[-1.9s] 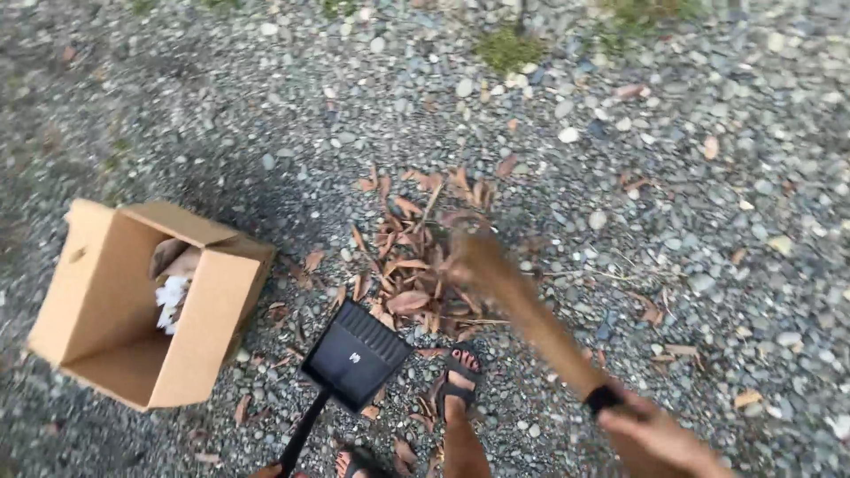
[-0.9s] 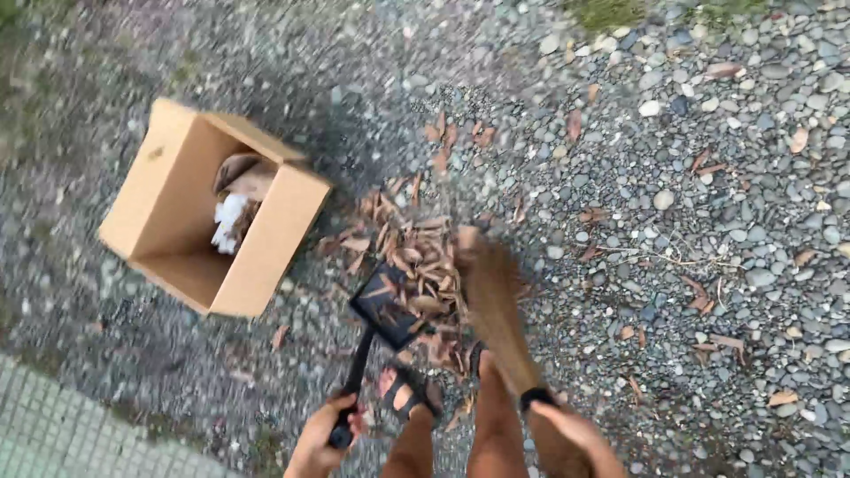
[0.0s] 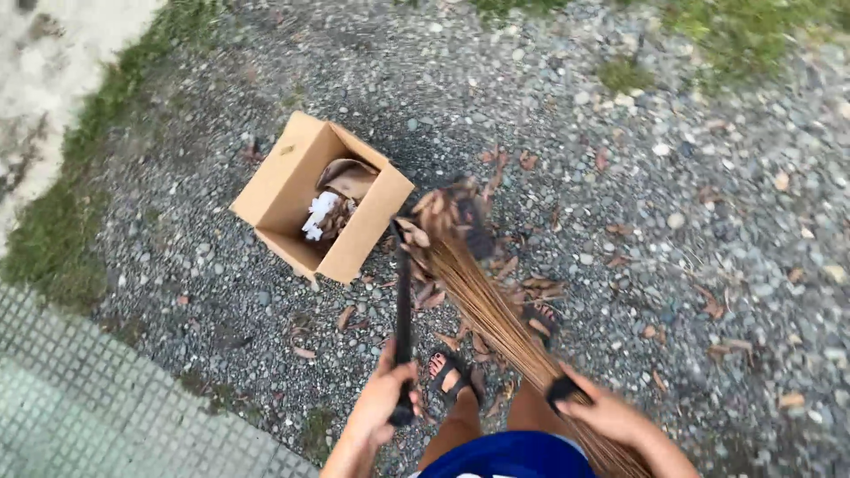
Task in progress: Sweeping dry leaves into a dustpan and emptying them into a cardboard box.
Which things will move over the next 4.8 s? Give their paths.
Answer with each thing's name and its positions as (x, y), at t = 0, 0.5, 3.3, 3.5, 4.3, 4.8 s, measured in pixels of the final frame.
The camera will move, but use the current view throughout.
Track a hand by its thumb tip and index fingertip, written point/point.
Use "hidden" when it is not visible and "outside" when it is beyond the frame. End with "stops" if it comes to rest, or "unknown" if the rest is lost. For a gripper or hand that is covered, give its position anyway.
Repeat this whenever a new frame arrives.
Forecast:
brown stick broom: (529, 358) (460, 334) (575, 127) (542, 165) (530, 199) (489, 218)
black long-handled dustpan: (436, 230) (340, 211) hidden (475, 273) (458, 282) (451, 284)
pile of dry brown leaves: (438, 223) (339, 203) (340, 145) stops
pile of dry leaves and twigs: hidden (456, 235) (456, 235) (456, 235) (442, 286) (448, 298)
left hand: (414, 372)/(392, 338) (292, 376)/(281, 338) unknown
right hand: (562, 407)/(566, 366) (490, 381)/(493, 338) (606, 137)/(592, 121) (566, 177)/(551, 168) (556, 205)/(536, 191) (514, 226)/(494, 214)

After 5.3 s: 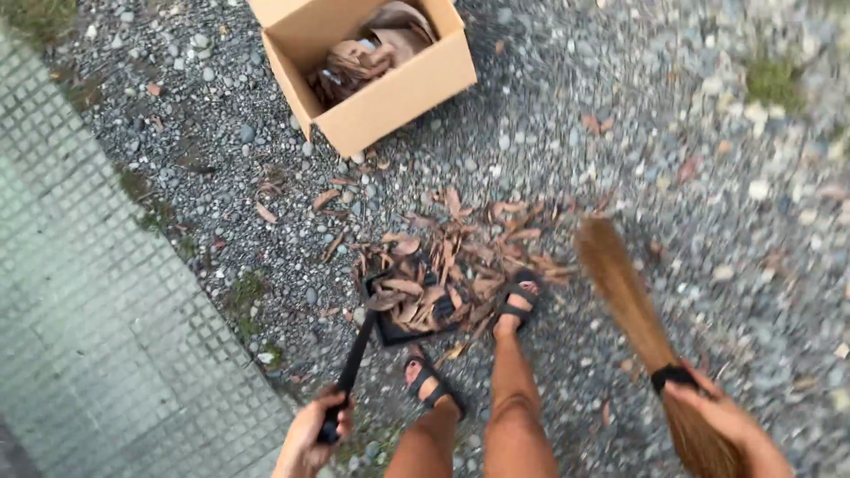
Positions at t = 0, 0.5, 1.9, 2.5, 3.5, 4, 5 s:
brown stick broom: (655, 349) (548, 414) (493, 438) (519, 359) (623, 204) (592, 146) outside
black long-handled dustpan: (409, 300) (417, 290) (393, 339) (315, 192) outside (217, 14) (116, 5)
pile of dry leaves and twigs: (436, 272) (430, 272) (405, 292) (341, 163) (457, 98) (458, 82) (458, 82)
left hand: (343, 395)/(346, 388) (358, 363)/(357, 358) (326, 459)/(331, 453) outside/(217, 411) (417, 261)/(375, 204) (303, 345)/(246, 299) (105, 173)/(78, 161)
right hand: (673, 386)/(679, 364) (567, 468)/(578, 430) outside/(518, 446) (555, 425)/(553, 358) (669, 234)/(650, 220) (629, 167)/(618, 150) (513, 0)/outside

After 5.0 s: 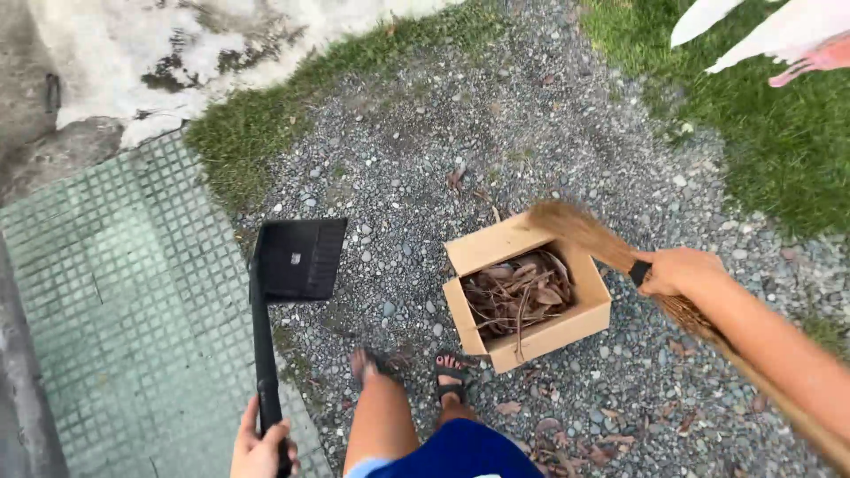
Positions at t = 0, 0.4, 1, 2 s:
brown stick broom: (624, 259) (687, 265) (491, 247) (407, 217)
black long-handled dustpan: (299, 259) (301, 174) (358, 143) (414, 123)
left hand: (284, 419)/(249, 398) (284, 297)/(261, 274) (296, 157)/(296, 157) (338, 102)/(341, 101)
right hand: (636, 295)/(626, 252) (715, 309)/(701, 256) (492, 265)/(509, 273) (391, 228)/(407, 235)

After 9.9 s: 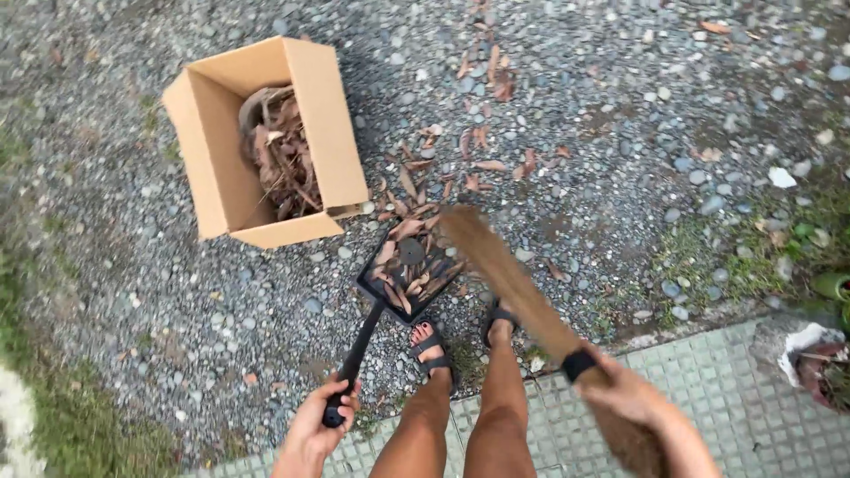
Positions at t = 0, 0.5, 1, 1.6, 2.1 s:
brown stick broom: (560, 343) (492, 321) (602, 328) (428, 268) (396, 267)
black long-handled dustpan: (408, 271) (405, 261) (445, 235) (61, 195) (104, 134)
small pile of dry leaves: (412, 259) (401, 254) (436, 239) (93, 211) (203, 212)
left hand: (343, 385)/(341, 374) (346, 393)/(348, 379) (361, 471)/(379, 422) outside/(156, 431) (253, 365)/(190, 328)
right hand: (573, 386)/(579, 338) (509, 359)/(518, 321) (652, 399)/(647, 341) (473, 334)/(470, 253) (428, 307)/(433, 268)

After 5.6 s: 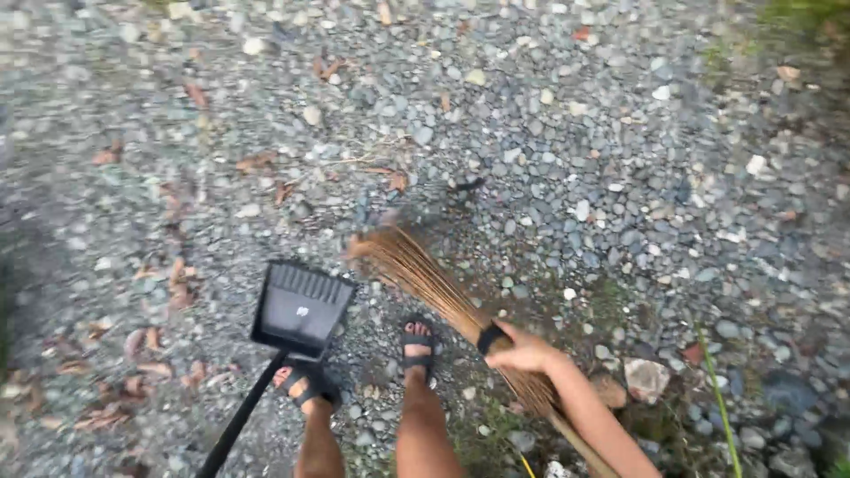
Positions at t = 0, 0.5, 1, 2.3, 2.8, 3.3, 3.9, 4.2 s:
brown stick broom: (471, 323) (499, 268) (570, 262) (482, 225) (502, 257) (557, 208) (521, 255) (530, 177)
black long-handled dustpan: hidden hidden (332, 276) (346, 269) (360, 252) (377, 224) (377, 215) (371, 215)
right hand: (493, 360)/(501, 331) (513, 299)/(526, 280) (569, 294)/(582, 279) (487, 255)/(496, 231) (525, 289)/(529, 251) (559, 236)/(574, 222) (537, 274)/(552, 257) (545, 204)/(553, 176)

